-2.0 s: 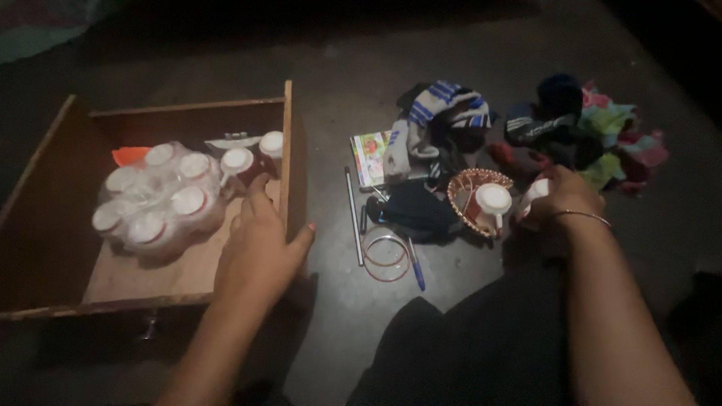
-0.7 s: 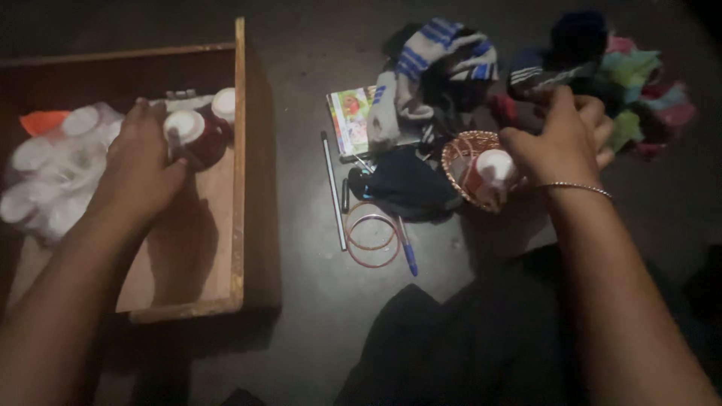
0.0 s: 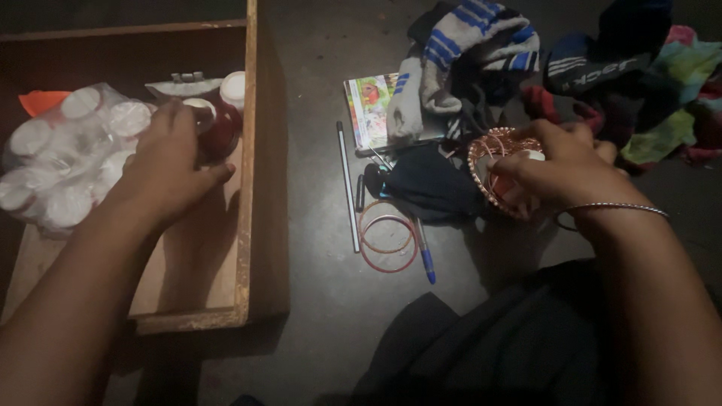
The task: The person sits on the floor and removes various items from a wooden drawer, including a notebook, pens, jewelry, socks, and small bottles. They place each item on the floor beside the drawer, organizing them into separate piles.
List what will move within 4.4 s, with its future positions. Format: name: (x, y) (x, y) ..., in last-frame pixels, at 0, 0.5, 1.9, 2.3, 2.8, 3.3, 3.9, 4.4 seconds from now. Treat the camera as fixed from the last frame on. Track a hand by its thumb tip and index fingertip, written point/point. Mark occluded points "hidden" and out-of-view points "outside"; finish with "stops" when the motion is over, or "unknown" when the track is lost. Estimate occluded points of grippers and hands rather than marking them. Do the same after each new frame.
red and white cup: (211, 126) (220, 168) (354, 228) (390, 179) (675, 160) (639, 212) (625, 206) (620, 192)
left hand: (234, 166)/(192, 99) (239, 201)/(212, 142) (360, 279)/(343, 189) (375, 261)/(347, 143) (303, 204)/(277, 189) (307, 204)/(283, 190) (316, 209)/(297, 175) (298, 208)/(288, 191)
right hand: (491, 170)/(522, 138) (496, 168)/(510, 146) (327, 309)/(343, 156) (373, 217)/(384, 138) (674, 187)/(678, 126) (634, 217)/(641, 212) (609, 217)/(625, 204) (623, 197)/(631, 202)

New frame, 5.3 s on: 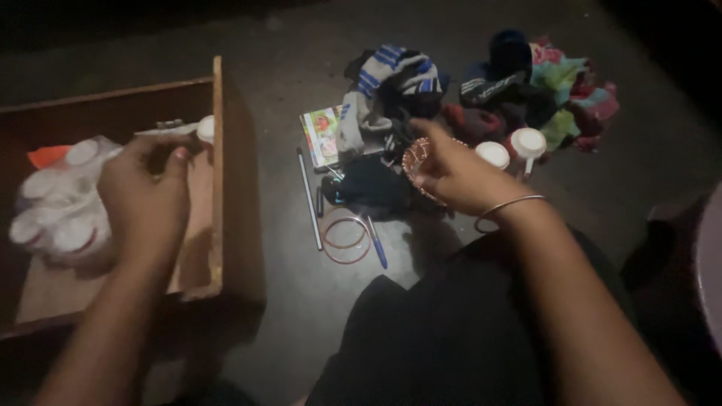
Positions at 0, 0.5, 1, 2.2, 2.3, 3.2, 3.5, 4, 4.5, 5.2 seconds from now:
red and white cup: (206, 132) (210, 134) (210, 148) (363, 144) (375, 136) (556, 186) (556, 189) (552, 184) (560, 150) (565, 160)
left hand: (184, 148)/(187, 139) (229, 155)/(212, 114) (225, 165)/(206, 129) (367, 195)/(353, 50) (367, 210)/(326, 62) (258, 236)/(246, 180) (255, 239)/(249, 188) (250, 229)/(248, 194) (255, 227)/(248, 199) (274, 229)/(254, 200)
right hand: (418, 178)/(413, 127) (419, 193)/(410, 171) (416, 193)/(409, 173) (339, 173)/(343, 99) (369, 150)/(373, 99) (550, 201)/(561, 161) (546, 196)/(559, 164) (555, 174)/(582, 182) (539, 165)/(583, 122) (405, 183)/(395, 165)

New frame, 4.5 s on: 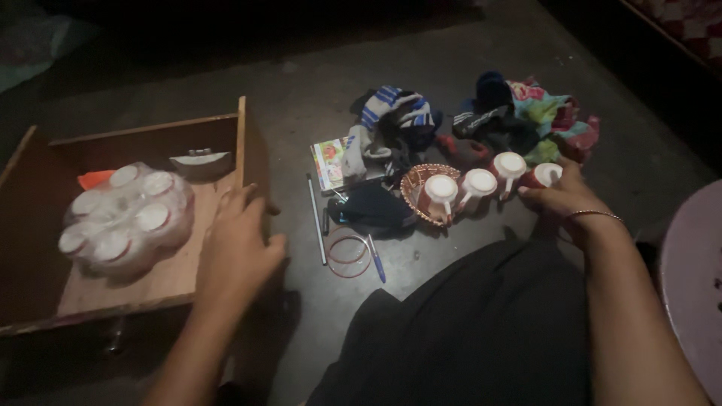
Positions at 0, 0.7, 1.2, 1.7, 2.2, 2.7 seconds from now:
left hand: (274, 238)/(269, 214) (290, 240)/(275, 215) (227, 229)/(219, 204) (164, 260)/(122, 227) (162, 261)/(111, 223) (170, 270)/(118, 230)
right hand: (522, 193)/(560, 157) (403, 204)/(395, 189) (391, 196)/(405, 197) (390, 193)/(407, 201) stops

